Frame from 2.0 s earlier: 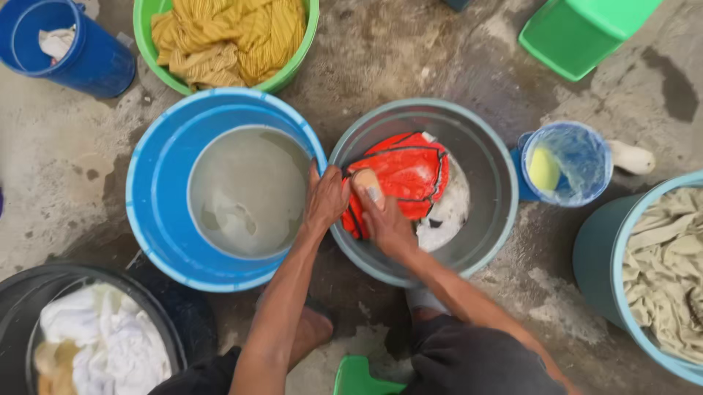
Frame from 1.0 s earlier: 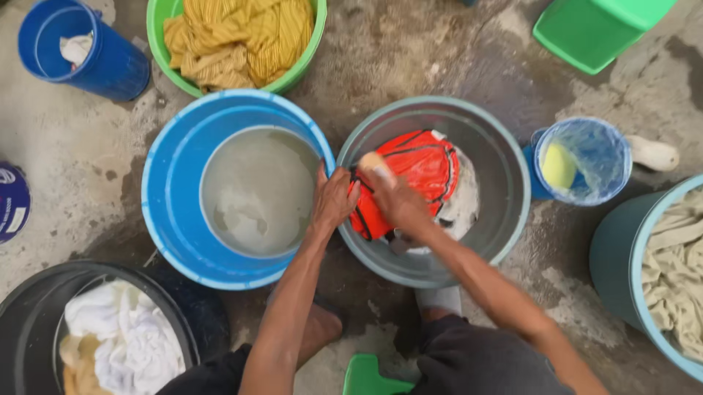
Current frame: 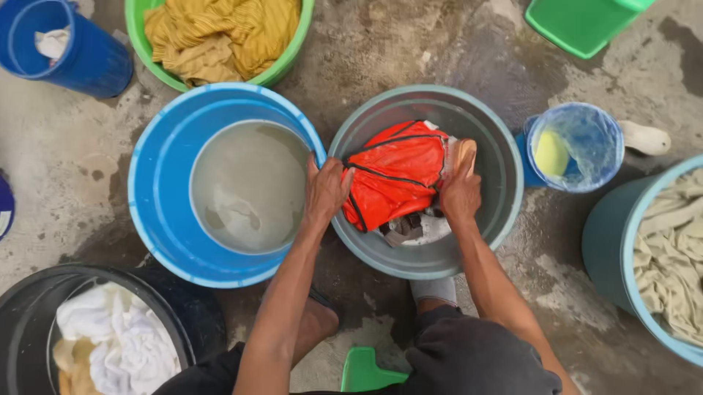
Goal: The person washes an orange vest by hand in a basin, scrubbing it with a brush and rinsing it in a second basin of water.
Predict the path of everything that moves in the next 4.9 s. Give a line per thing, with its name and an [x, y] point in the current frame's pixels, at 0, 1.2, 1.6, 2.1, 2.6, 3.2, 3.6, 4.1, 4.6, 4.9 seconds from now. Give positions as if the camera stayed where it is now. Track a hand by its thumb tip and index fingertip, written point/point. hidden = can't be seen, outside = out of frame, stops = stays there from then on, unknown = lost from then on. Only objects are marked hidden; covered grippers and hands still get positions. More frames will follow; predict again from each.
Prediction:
wooden scrub brush: [462, 160] [388, 169] [458, 165] [459, 170] [460, 164] [461, 153] [360, 180] [343, 179] [353, 155] [441, 157]
left hand: [354, 169]/[342, 175] [354, 169]/[341, 177] [357, 174]/[342, 173] [385, 224]/[361, 182] [370, 180]/[375, 180] [341, 210]/[344, 204] [338, 211]/[342, 204] [344, 209]/[346, 199] [341, 212]/[343, 198] [347, 233]/[348, 208]
right hand: [449, 175]/[475, 150] [380, 183]/[400, 159] [445, 175]/[475, 153] [448, 182]/[473, 164] [445, 186]/[451, 190] [441, 163]/[471, 137] [356, 192]/[365, 157] [349, 194]/[350, 161] [353, 171]/[359, 150] [436, 169]/[444, 142]

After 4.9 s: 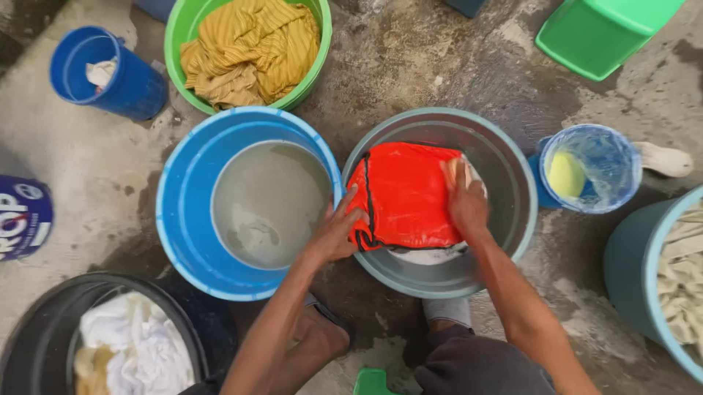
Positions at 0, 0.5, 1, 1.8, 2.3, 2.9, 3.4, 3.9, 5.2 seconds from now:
wooden scrub brush: [458, 176] [408, 191] [427, 193] [489, 166] [478, 178] [476, 184] [365, 167] [388, 169] [371, 178]
left hand: [364, 247]/[366, 223] [378, 235]/[363, 209] [405, 226]/[400, 196] [351, 182]/[344, 168] [332, 177]/[317, 159] [351, 168]/[345, 168] [352, 169]/[346, 164] [354, 200]/[350, 193] [361, 191]/[357, 185]
right hand: [452, 187]/[461, 161] [403, 200]/[417, 176] [412, 196]/[429, 185] [471, 176]/[496, 173] [461, 194]/[480, 182] [460, 195]/[484, 195] [364, 188]/[363, 156] [373, 190]/[399, 164] [367, 200]/[369, 169]

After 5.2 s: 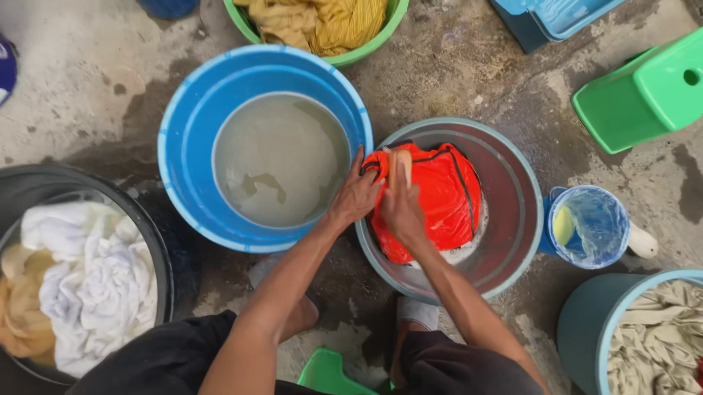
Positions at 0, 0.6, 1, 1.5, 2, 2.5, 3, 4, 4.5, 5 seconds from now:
orange vest with black trim: [431, 201] [417, 202] [421, 198] [418, 199] [418, 201] [416, 198] [420, 199] [420, 204] [419, 207] [413, 212]
wooden scrub brush: [400, 171] [461, 186] [456, 250] [463, 184] [489, 197] [508, 202] [517, 199] [496, 202] [475, 164] [452, 192]
left hand: [383, 180]/[379, 173] [383, 181]/[379, 173] [382, 177]/[377, 169] [384, 176]/[380, 170] [385, 176]/[380, 168] [383, 176]/[376, 170] [384, 176]/[377, 171] [383, 177]/[378, 172] [377, 209]/[372, 204] [368, 210]/[366, 202]
right hand: [389, 191]/[401, 163] [446, 197]/[447, 175] [463, 247]/[472, 237] [455, 195]/[474, 173] [456, 214]/[464, 182] [463, 196]/[457, 190] [452, 196]/[458, 192] [440, 204]/[463, 195] [424, 188]/[425, 166] [423, 210]/[432, 191]

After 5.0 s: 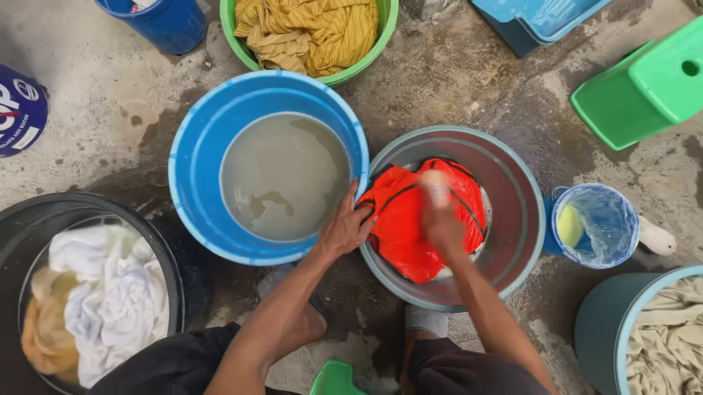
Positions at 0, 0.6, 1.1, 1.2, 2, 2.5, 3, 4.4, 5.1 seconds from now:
orange vest with black trim: [420, 217] [423, 222] [423, 221] [422, 220] [423, 215] [426, 219] [445, 206] [405, 195] [400, 196]
wooden scrub brush: [436, 191] [487, 204] [482, 204] [451, 195] [485, 212] [484, 206] stops
left hand: [375, 218]/[373, 210] [378, 215]/[376, 205] [378, 216]/[376, 206] [378, 216]/[376, 206] [382, 211]/[373, 206] [404, 222]/[388, 220] [438, 223]/[421, 220] [358, 158]/[354, 170] [351, 165]/[348, 169]
right hand: [431, 216]/[439, 197] [461, 206]/[469, 185] [457, 206]/[466, 187] [430, 207]/[438, 186] [473, 221]/[500, 209] [421, 173]/[452, 164] [485, 181]/[487, 180] [432, 214]/[432, 235] [453, 202]/[459, 208]

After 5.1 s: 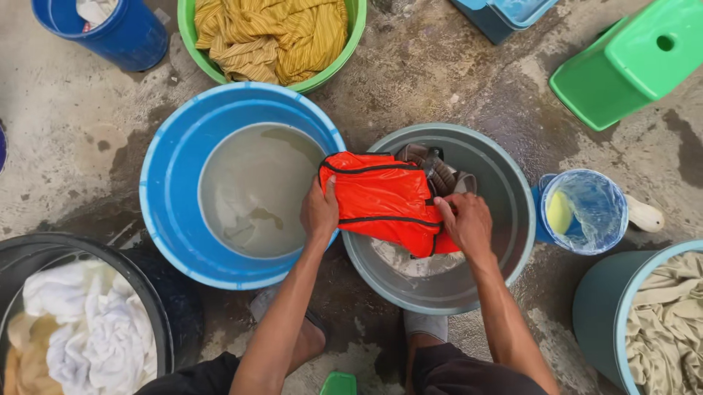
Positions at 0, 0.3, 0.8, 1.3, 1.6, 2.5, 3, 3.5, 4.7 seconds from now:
orange vest with black trim: [384, 202] [384, 207] [391, 212] [392, 216] [393, 212] [393, 213] [395, 210] [395, 211] [399, 216]
wooden scrub brush: [468, 226] [468, 226] [474, 219] [481, 211] [485, 207] [417, 217] [399, 195] [407, 182] [396, 203]
left hand: [331, 176]/[328, 179] [332, 178]/[324, 180] [329, 184]/[319, 185] [330, 185]/[321, 185] [330, 184]/[321, 184] [332, 184]/[321, 184] [332, 183]/[327, 183] [326, 185]/[335, 199] [343, 183]/[339, 199]
right hand: [439, 203]/[446, 207] [445, 228]/[448, 248] [466, 209]/[472, 203] [467, 215]/[476, 198] [492, 197]/[514, 184] [422, 227]/[441, 202] [395, 203]/[412, 176] [398, 196]/[408, 166] [392, 215]/[392, 189]

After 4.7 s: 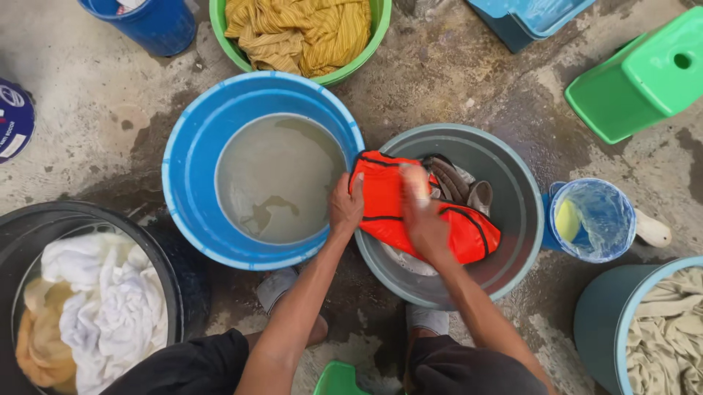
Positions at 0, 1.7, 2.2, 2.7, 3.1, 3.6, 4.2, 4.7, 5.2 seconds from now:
orange vest with black trim: [411, 208] [427, 212] [427, 210] [426, 200] [435, 210] [433, 215] [422, 209] [425, 218] [409, 216]
wooden scrub brush: [415, 188] [427, 207] [419, 207] [416, 204] [422, 216] [425, 231] [425, 241] [414, 205] [411, 206]
left hand: [359, 172]/[353, 188] [367, 198]/[354, 174] [364, 211]/[362, 184] [368, 206]/[362, 191] [371, 207]/[369, 200] [372, 216]/[362, 207] [362, 213]/[360, 204] [370, 205]/[372, 195] [337, 187]/[334, 183]
right hand: [403, 208]/[405, 182] [413, 224]/[420, 202] [400, 215]/[417, 194] [397, 216]/[414, 190] [402, 232]/[420, 200] [401, 248]/[425, 214] [414, 252]/[440, 226] [401, 225]/[427, 200] [399, 225]/[407, 204]

